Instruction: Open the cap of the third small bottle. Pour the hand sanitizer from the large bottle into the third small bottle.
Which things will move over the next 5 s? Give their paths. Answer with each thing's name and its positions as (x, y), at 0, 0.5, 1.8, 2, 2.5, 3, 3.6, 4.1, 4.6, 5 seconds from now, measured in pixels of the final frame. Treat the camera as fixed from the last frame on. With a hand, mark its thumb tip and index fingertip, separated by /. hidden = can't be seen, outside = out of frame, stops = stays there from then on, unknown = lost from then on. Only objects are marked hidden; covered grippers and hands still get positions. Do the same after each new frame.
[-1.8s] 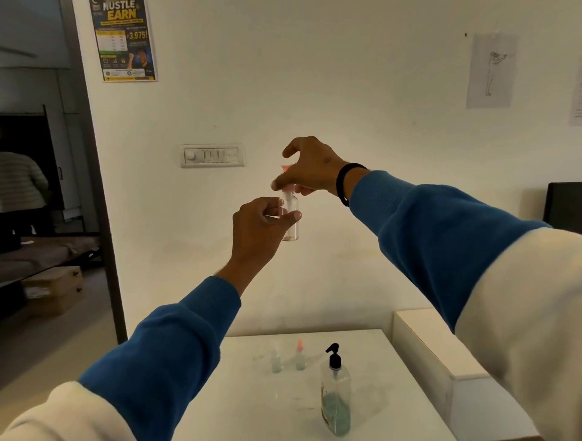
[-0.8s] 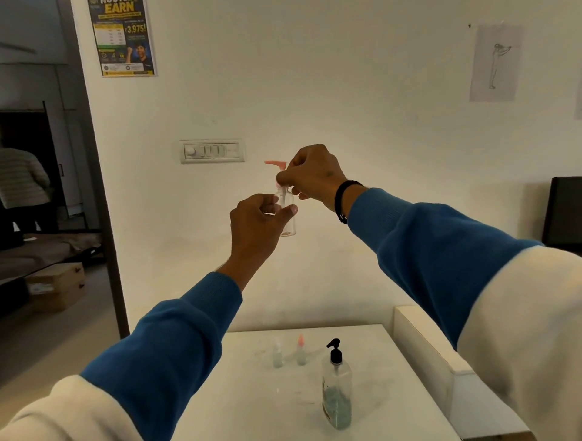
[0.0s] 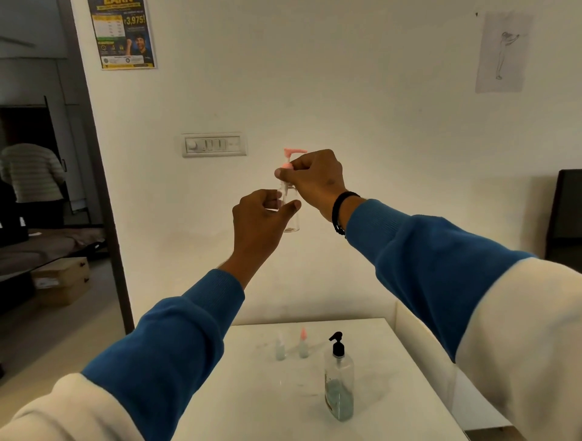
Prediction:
small clear plastic bottle: (290, 209) (287, 221) (276, 368) (272, 386) (264, 383) (265, 381) (289, 351) (317, 356) (323, 359) (319, 354)
pink pump cap with tube: (288, 163) (318, 129) (296, 345) (292, 371) (278, 384) (276, 387) hidden hidden (289, 373) (289, 373)
left hand: (296, 196)/(278, 192) (294, 215)/(280, 209) (283, 373)/(273, 359) (278, 392)/(269, 378) (270, 387)/(262, 379) (269, 385)/(262, 377) (298, 350)/(288, 343) (324, 358)/(313, 342) (330, 360)/(318, 344) (327, 353)/(315, 338)
right hand: (278, 170)/(287, 178) (307, 133)/(312, 147) (290, 351)/(297, 347) (286, 377)/(293, 373) (274, 386)/(282, 386) (274, 386)/(282, 386) (294, 338)/(298, 341) (359, 322)/(359, 325) (342, 332)/(342, 332) (337, 332)/(339, 332)

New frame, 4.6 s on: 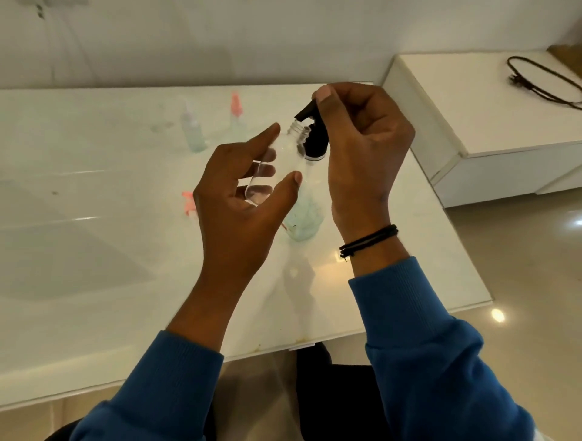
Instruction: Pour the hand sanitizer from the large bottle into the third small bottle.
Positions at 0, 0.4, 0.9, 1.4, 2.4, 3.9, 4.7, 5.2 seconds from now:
small clear plastic bottle: (276, 166) (267, 156) (258, 146) (261, 146) (269, 146) (272, 150) (277, 149) (276, 147)
left hand: (294, 167)/(266, 129) (290, 154)/(256, 113) (275, 152)/(241, 118) (279, 155)/(249, 117) (276, 160)/(244, 127) (278, 164)/(248, 130) (282, 167)/(252, 133) (283, 166)/(251, 132)
right hand: (331, 97)/(331, 97) (320, 98)/(324, 98) (323, 93)/(319, 113) (330, 99)/(321, 130) (332, 85)/(320, 115) (337, 91)/(323, 123) (336, 90)/(324, 120) (342, 83)/(324, 113)

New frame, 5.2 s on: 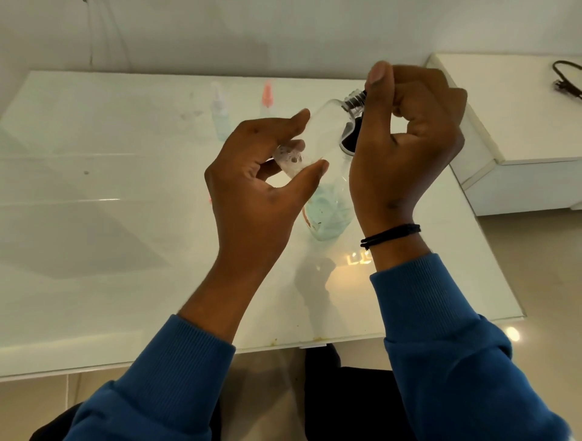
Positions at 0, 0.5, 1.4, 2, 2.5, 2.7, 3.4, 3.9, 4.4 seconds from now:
right hand: (393, 71)/(369, 103) (383, 81)/(362, 111) (394, 67)/(369, 104) (389, 77)/(366, 106) (392, 70)/(369, 104) (389, 82)/(367, 110) (386, 82)/(367, 109) (395, 69)/(371, 102) (387, 79)/(366, 106)

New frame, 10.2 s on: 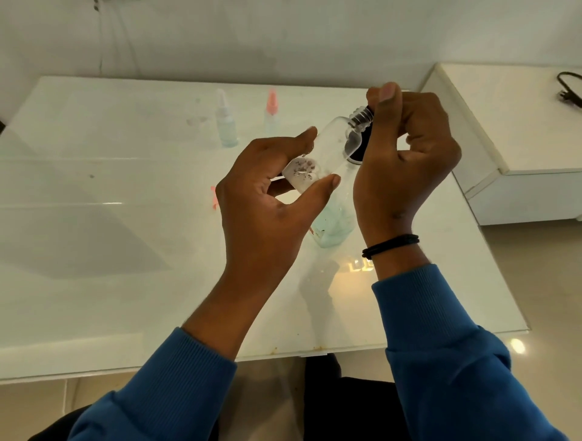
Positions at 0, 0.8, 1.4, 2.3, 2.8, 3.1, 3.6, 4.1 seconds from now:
right hand: (397, 95)/(376, 118) (397, 86)/(375, 110) (394, 95)/(372, 115) (396, 86)/(369, 107) (391, 97)/(368, 119) (391, 99)/(366, 121) (397, 87)/(371, 114) (394, 95)/(370, 121)

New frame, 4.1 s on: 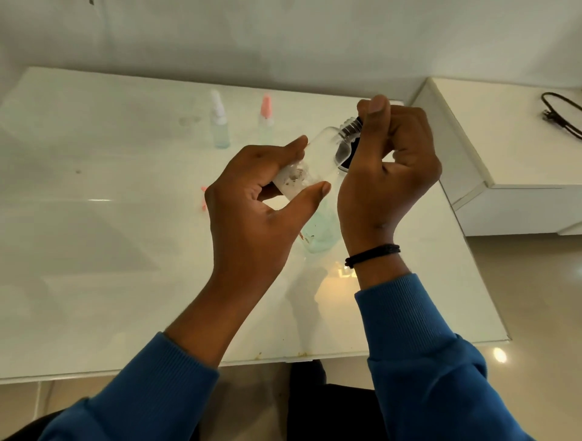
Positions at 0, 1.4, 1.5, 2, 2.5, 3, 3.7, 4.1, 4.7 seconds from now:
right hand: (385, 106)/(361, 130) (386, 105)/(364, 129) (387, 103)/(364, 126) (391, 99)/(366, 123) (386, 107)/(362, 128) (391, 100)/(366, 123) (390, 104)/(367, 126) (392, 99)/(367, 120) (383, 108)/(363, 125)

